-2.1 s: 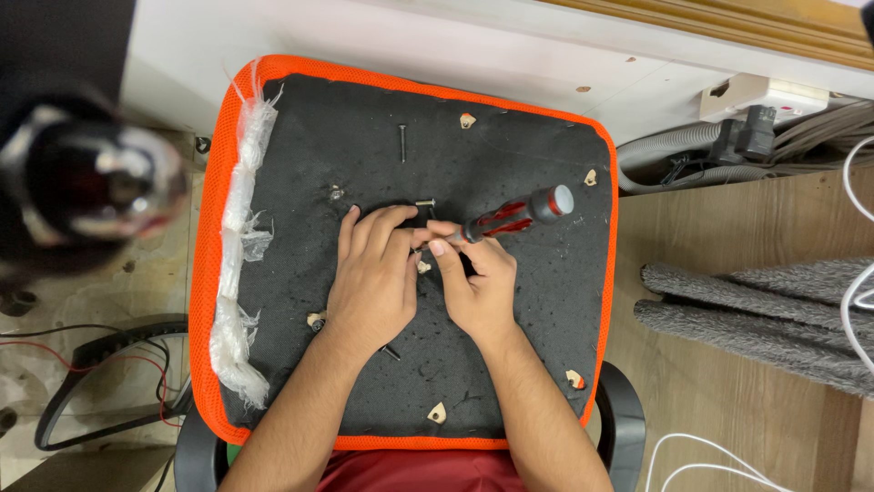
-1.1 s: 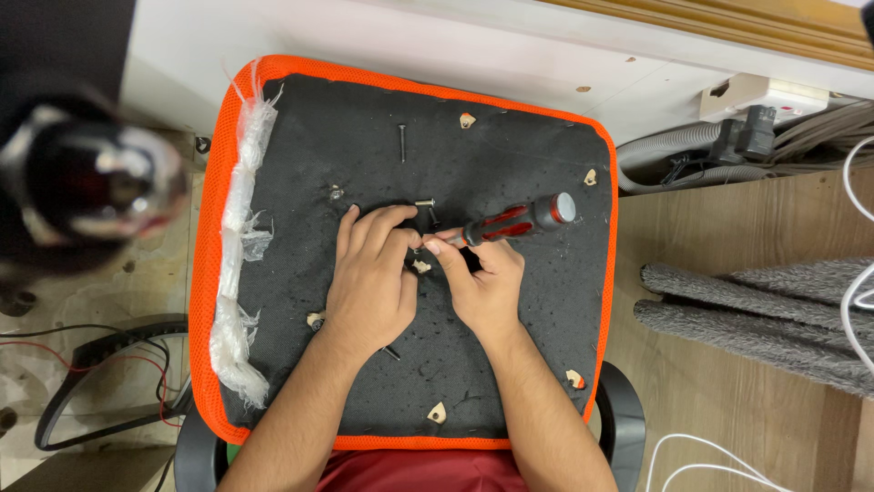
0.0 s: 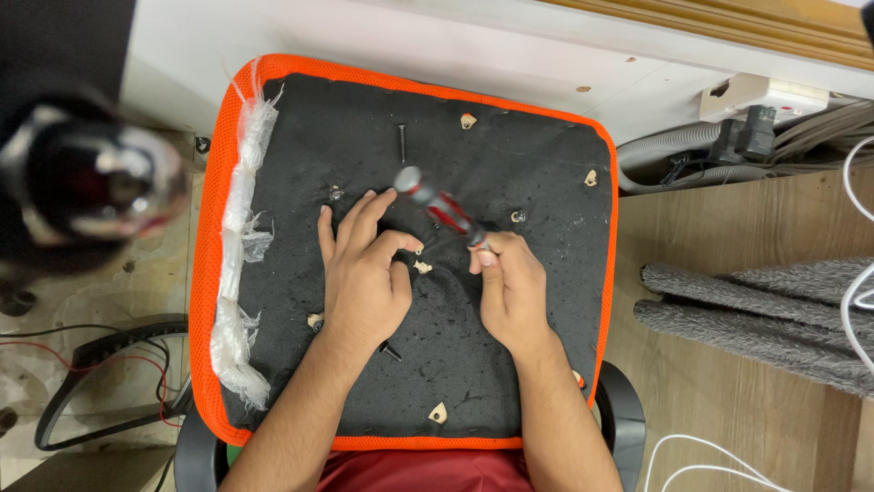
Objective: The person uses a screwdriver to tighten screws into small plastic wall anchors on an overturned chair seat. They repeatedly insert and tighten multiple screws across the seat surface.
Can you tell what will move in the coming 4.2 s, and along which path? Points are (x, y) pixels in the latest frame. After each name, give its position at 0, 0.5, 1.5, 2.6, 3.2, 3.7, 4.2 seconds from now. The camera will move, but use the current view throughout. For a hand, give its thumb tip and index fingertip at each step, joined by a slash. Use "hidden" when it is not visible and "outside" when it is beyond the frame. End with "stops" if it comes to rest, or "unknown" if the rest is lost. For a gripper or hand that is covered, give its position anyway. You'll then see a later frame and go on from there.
red and black screwdriver: (453, 219) (468, 205) (451, 236) (444, 256) (456, 237) (437, 254) (435, 250)
left hand: (390, 261)/(412, 252) (397, 261)/(411, 250) (419, 256)/(414, 250) (412, 257)/(406, 259) stops
right hand: (485, 249)/(477, 246) (487, 246)/(477, 234) (485, 262)/(482, 258) (476, 286)/(477, 286) (480, 277)/(478, 276) (466, 283)/(469, 286) (459, 284)/(465, 286)

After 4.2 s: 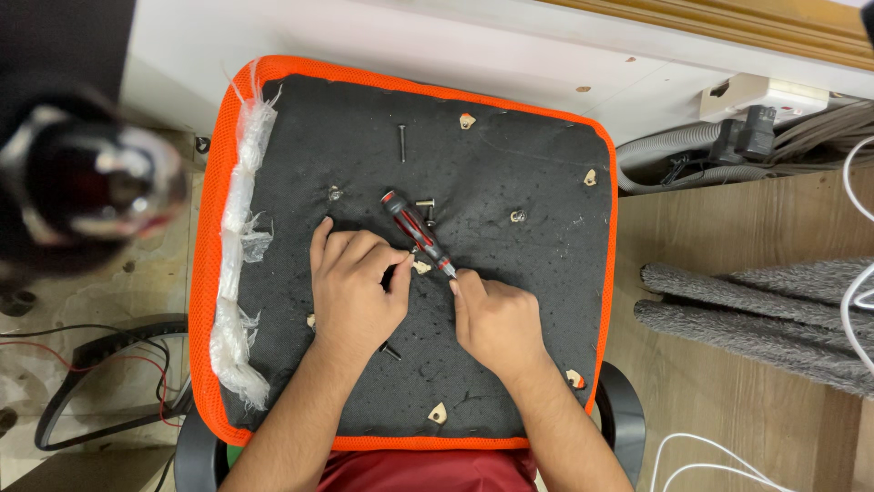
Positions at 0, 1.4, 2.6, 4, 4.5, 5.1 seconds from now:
red and black screwdriver: (433, 250) (502, 210) (491, 215) (503, 197) (504, 213) (496, 210)
left hand: (409, 258)/(402, 262) (417, 253)/(414, 242) stops
right hand: (457, 285)/(464, 286) (448, 234)/(442, 222) (432, 234)/(434, 232) (452, 232)/(449, 209) (449, 236)/(449, 228) (443, 234)/(447, 228)

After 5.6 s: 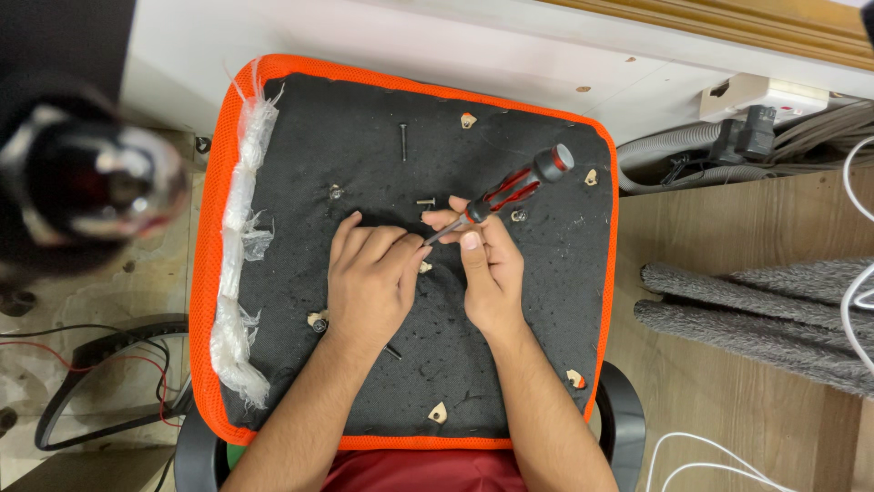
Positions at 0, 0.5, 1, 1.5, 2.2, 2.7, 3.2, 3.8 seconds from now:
red and black screwdriver: (494, 201) (500, 212) (498, 214) (505, 216) stops
right hand: (467, 230)/(452, 201) (468, 226)/(474, 207) (475, 228)/(475, 203) (489, 231)/(485, 203) (457, 235)/(454, 227) (446, 234)/(451, 231) (484, 227)/(486, 213) (476, 229)/(481, 210)

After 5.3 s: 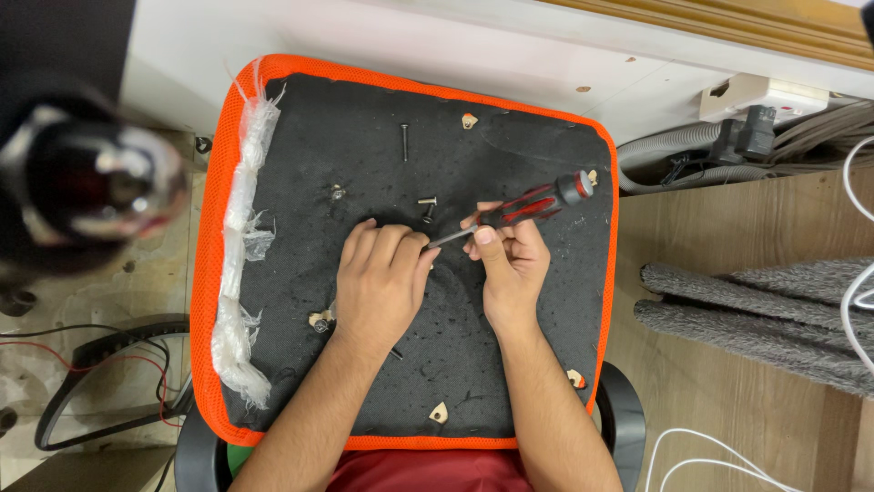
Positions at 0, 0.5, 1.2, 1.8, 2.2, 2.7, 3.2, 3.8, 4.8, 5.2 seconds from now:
right hand: (482, 227)/(482, 208) (482, 229)/(486, 211) (483, 228)/(487, 215) (482, 227)/(484, 215) (487, 227)/(480, 205) (493, 230)/(484, 207) (492, 234)/(478, 209) (490, 230)/(481, 204) (502, 227)/(489, 191) (492, 227)/(490, 216)

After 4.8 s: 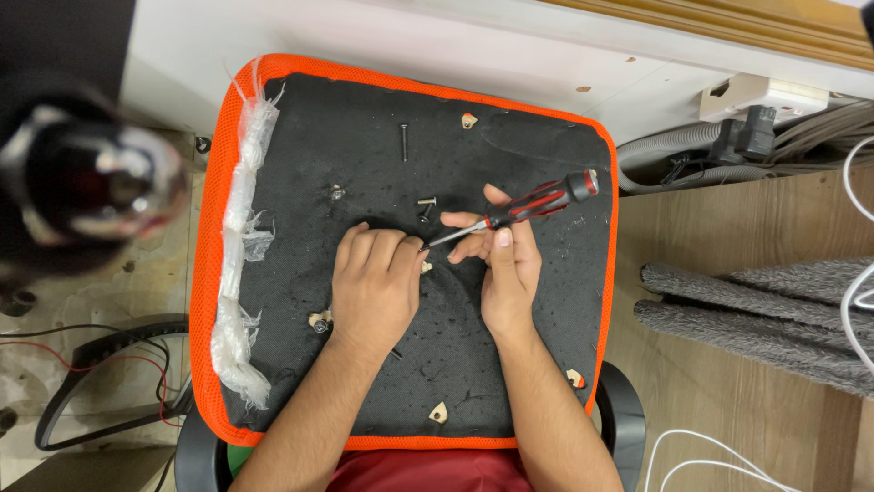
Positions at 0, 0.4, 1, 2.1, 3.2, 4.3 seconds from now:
red and black screwdriver: (508, 213) (508, 222) (510, 226) (501, 214) (500, 209) (445, 230)
right hand: (501, 227)/(488, 191) (492, 227)/(489, 216) (470, 230)/(467, 221) (446, 234)/(442, 231) (443, 234)/(434, 235) (472, 248)/(467, 242)

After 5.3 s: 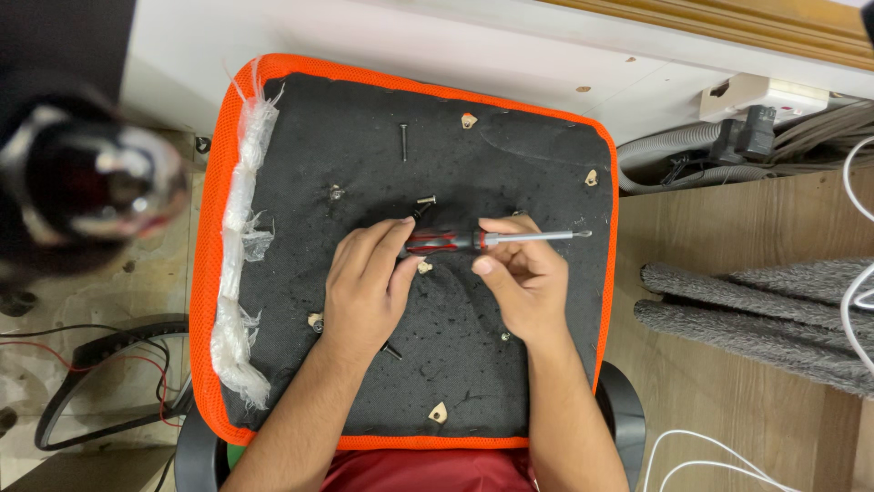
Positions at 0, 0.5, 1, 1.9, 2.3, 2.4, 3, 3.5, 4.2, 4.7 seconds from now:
red and black screwdriver: (485, 239) (540, 245) (525, 237) (503, 230) (567, 263) (498, 235) (450, 230) (455, 248) (505, 235) (502, 241)
left hand: (420, 255)/(407, 219) (420, 256)/(412, 244) (416, 252)/(411, 254) (416, 252)/(410, 255) (418, 252)/(412, 253) (417, 252)/(411, 254) (403, 254)/(385, 212) (405, 240)/(394, 215) (419, 254)/(416, 246) (418, 256)/(416, 245)
right hand: (477, 259)/(483, 224) (497, 246)/(515, 221) (481, 244)/(509, 213) (458, 247)/(475, 225) (505, 250)/(533, 234) (470, 249)/(489, 230) (456, 260)/(462, 217) (486, 272)/(494, 246) (573, 232)/(564, 208) (570, 239)/(560, 209)

